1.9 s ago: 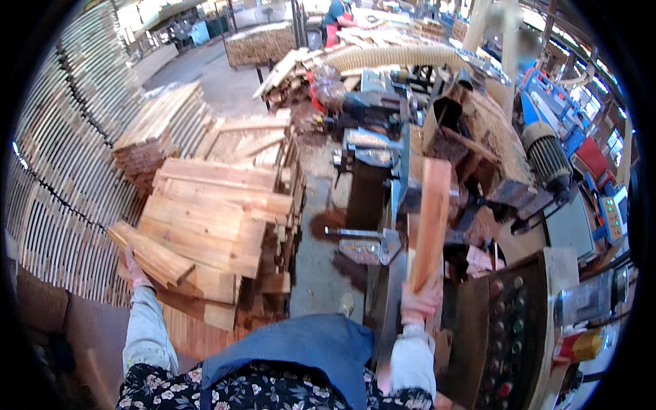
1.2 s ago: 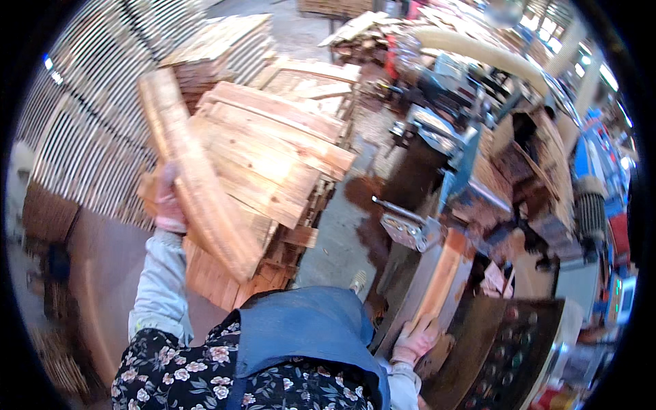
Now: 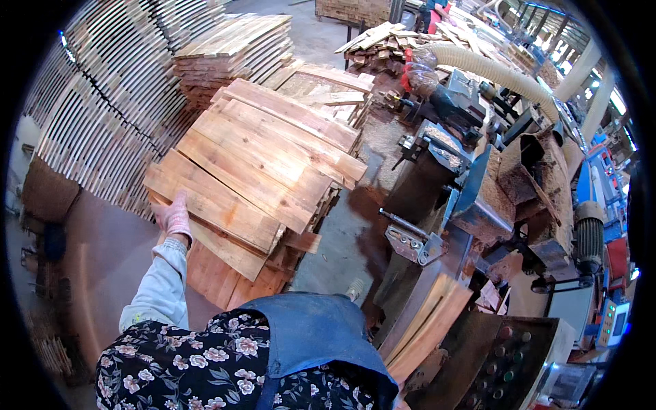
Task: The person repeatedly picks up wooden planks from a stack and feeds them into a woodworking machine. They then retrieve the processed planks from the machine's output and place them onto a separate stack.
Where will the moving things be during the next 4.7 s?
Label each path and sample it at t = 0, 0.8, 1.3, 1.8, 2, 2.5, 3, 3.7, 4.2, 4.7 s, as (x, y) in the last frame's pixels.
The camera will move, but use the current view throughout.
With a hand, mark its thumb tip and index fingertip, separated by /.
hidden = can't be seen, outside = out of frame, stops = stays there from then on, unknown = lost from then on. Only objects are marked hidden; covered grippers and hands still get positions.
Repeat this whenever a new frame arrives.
pair of wooden planks: (430, 330) (425, 312) (447, 275) (473, 263) (473, 263) hidden hidden hidden hidden hidden
pair of wooden planks: (213, 202) (207, 223) (199, 212) (373, 179) (410, 269) (450, 303) (450, 278) (449, 272) (458, 255) hidden
pair of wooden planks: (241, 176) (241, 176) (241, 176) (241, 176) (241, 176) (212, 200) (211, 185) (259, 173) (414, 233) (446, 315)
left hand: (186, 189)/(162, 191) (199, 206)/(189, 213) (172, 193)/(183, 186) (381, 210)/(380, 205) (394, 275)/(398, 258) (187, 179)/(196, 186) (191, 181)/(191, 174) (231, 157)/(237, 155) (403, 256)/(401, 247) (223, 155)/(224, 156)
right hand: (388, 365)/(414, 368) (396, 351)/(424, 346) (412, 315)/(432, 308) (365, 287)/(404, 257) (366, 337)/(406, 330) (397, 343)/(429, 349) (400, 330)/(430, 329) (420, 307)/(439, 298) (376, 315)/(418, 299) (385, 354)/(421, 361)

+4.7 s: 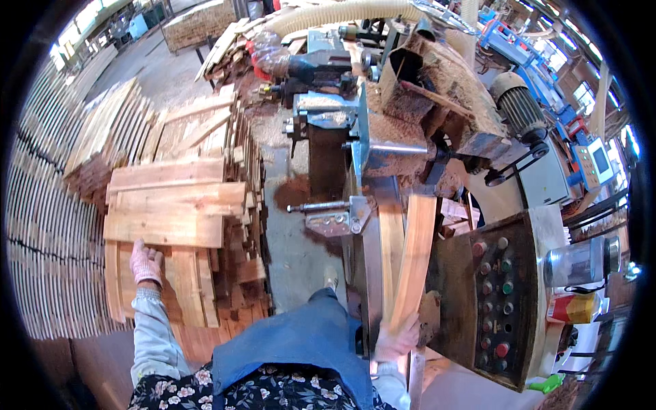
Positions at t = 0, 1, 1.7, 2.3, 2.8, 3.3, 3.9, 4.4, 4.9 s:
pair of wooden planks: (413, 261) (391, 252) (373, 204) hidden hidden hidden hidden hidden hidden
pair of wooden planks: (164, 228) (166, 199) (317, 195) (413, 245) (401, 200) (394, 273) (391, 210) hidden hidden
pair of wooden planks: (166, 172) (166, 172) (166, 172) (166, 177) (119, 204) (128, 232) (251, 187) (394, 303) (404, 192)
pair of wooden planks: (187, 285) (187, 285) (187, 285) (187, 285) (187, 285) (187, 285) (187, 285) (187, 285) (178, 223)
left hand: (141, 241)/(142, 242) (145, 197)/(149, 195) (329, 229)/(327, 214) (160, 192)/(160, 158) (127, 232)/(108, 224) (133, 245)/(120, 239) (248, 170)/(252, 171) (239, 224)/(203, 195) (190, 238)/(163, 233)
right hand: (382, 324)/(419, 312) (382, 319)/(400, 303) (343, 286)/(368, 252) (388, 310)/(414, 304) (383, 271)/(417, 255) (376, 332)/(398, 320) (312, 243)/(326, 213) (373, 364)/(399, 353) (390, 254)/(418, 243)

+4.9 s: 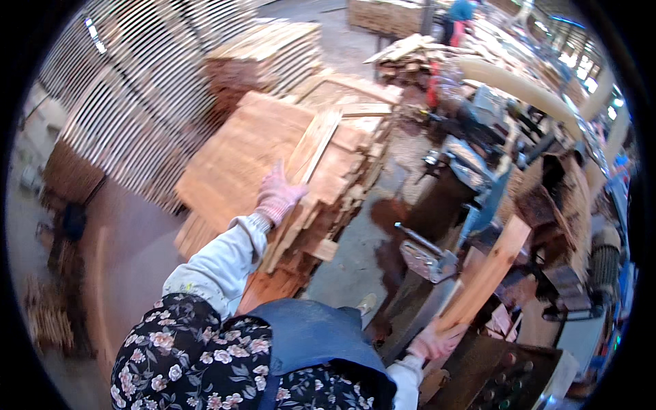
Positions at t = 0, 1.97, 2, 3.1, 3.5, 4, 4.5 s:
pair of wooden planks: (304, 169) (411, 361) (413, 364) (438, 328) (464, 289) (474, 268) hidden
pair of wooden planks: (210, 203) (210, 203) (210, 203) (245, 176) (309, 176) (418, 316) (478, 301)
pair of wooden planks: hidden (303, 165) (303, 165) (303, 165) (303, 165) (303, 165) (275, 165)
left hand: (301, 187)/(278, 166) (376, 251)/(373, 233) (361, 230)/(358, 212) (228, 169)/(228, 164) (283, 168)/(289, 168) (406, 292)/(405, 283) (257, 158)/(254, 164)
right hand: (441, 317)/(467, 323) (356, 390)/(389, 399) (354, 396)/(384, 406) (380, 372)/(403, 370) (424, 314)/(445, 308) (367, 367)/(401, 370) (421, 343)/(447, 355)

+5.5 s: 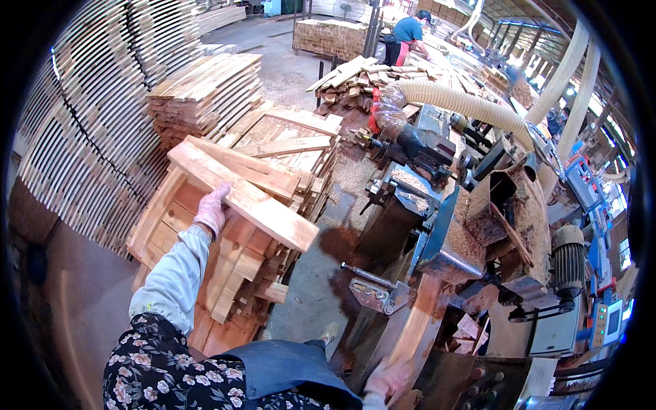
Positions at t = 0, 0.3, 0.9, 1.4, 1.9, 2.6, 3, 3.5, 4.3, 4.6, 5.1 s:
pair of wooden planks: (244, 195) (296, 227) (385, 372) (446, 288) (371, 379) (396, 344) (396, 344) hidden hidden hidden hidden
pair of wooden planks: (248, 167) (248, 167) (241, 164) (219, 154) (186, 195) (341, 252) (377, 385) (452, 303) (404, 348) (422, 313) (422, 309)
pair of wooden planks: (228, 261) (228, 261) (228, 261) (228, 261) (228, 261) (228, 261) (228, 261) (217, 228) (172, 262) (178, 257) (355, 297)
left hand: (232, 182)/(235, 182) (307, 226)/(307, 222) (259, 188)/(269, 162) (204, 182)/(196, 166) (186, 208)/(172, 191) (356, 259)/(353, 248) (309, 257)/(292, 221) (224, 236)/(196, 217) (163, 247)/(169, 250) (163, 248)/(168, 245) (356, 307)/(353, 299)
right hand: (384, 363)/(408, 359) (379, 325)/(407, 307) outside (403, 347)/(434, 348) outside (350, 331)/(374, 303) outside (400, 348)/(431, 351) (365, 394)/(387, 390) (392, 342)/(411, 334) (331, 362)/(368, 345)

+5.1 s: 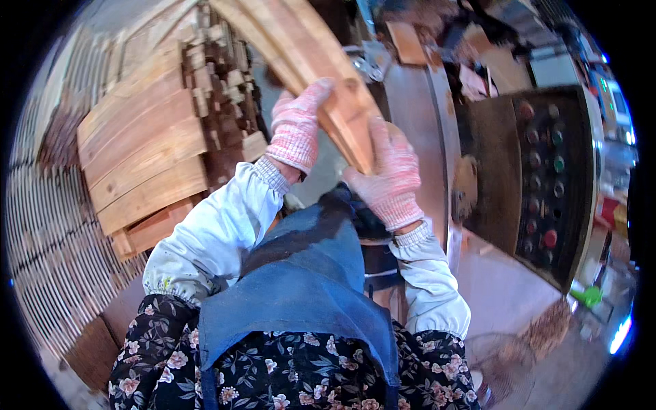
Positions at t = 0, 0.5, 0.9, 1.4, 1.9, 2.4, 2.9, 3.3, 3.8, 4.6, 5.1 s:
pair of wooden planks: (308, 64) (432, 159) (450, 32) (448, 144) (450, 143) (433, 147) (419, 89) (410, 81) hidden hidden hidden
pair of wooden planks: (144, 179) (144, 179) (144, 179) (144, 179) (144, 179) (144, 179) (144, 179) (144, 179) (147, 192) (142, 160) (343, 96)
left hand: (325, 83)/(319, 83) (299, 159)/(286, 159) (323, 201)/(321, 203) (363, 237)/(362, 239) (360, 240)/(358, 245) (323, 187)/(312, 193) (336, 175)/(328, 179) (218, 175)/(215, 159) (153, 213)/(144, 188) (141, 166)/(132, 144) (382, 142)/(404, 130)
right hand: (352, 170)/(375, 119) (405, 240)/(439, 221) (423, 107)/(459, 89) (405, 203)/(435, 180) (409, 196)/(430, 174) (412, 197)/(428, 181) (417, 178)/(428, 162) (418, 118)/(429, 102) (413, 130)/(423, 115) (364, 127)/(367, 106) (391, 190)/(424, 166)

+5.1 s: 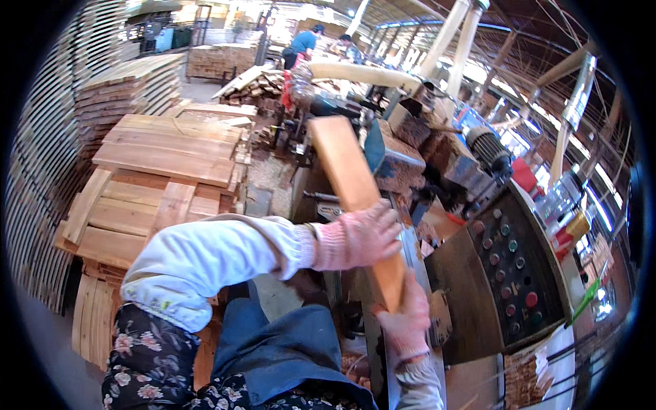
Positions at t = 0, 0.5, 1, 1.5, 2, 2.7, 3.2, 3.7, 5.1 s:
pair of wooden planks: (357, 200) (432, 265) (406, 212) (394, 250) (375, 212) hidden hidden hidden hidden
pair of wooden planks: (164, 162) (179, 159) (174, 141) (173, 142) (302, 171) (453, 231) (397, 250) (392, 232) hidden
pair of wooden planks: (179, 128) (179, 128) (179, 128) (179, 128) (179, 128) (180, 134) (119, 147) (158, 136) (399, 173)
wooden plank: (172, 208) (172, 208) (172, 208) (172, 208) (172, 208) (172, 208) (172, 208) (172, 208) (182, 170)
left hand: (376, 248)/(393, 239) (182, 151)/(196, 134) (149, 147)/(160, 129) (155, 151)/(167, 133) (329, 211)/(330, 204) (173, 147)/(183, 124) (114, 172)/(96, 154) (137, 172)/(130, 136) (183, 184)/(179, 154)
right hand: (376, 308)/(408, 273) (406, 343)/(443, 325) (398, 285)/(422, 267) (398, 319)/(409, 302) (340, 274)/(361, 230) (412, 303)/(440, 292) (396, 328)/(418, 308) (392, 292)/(403, 274) (399, 247)/(422, 233)

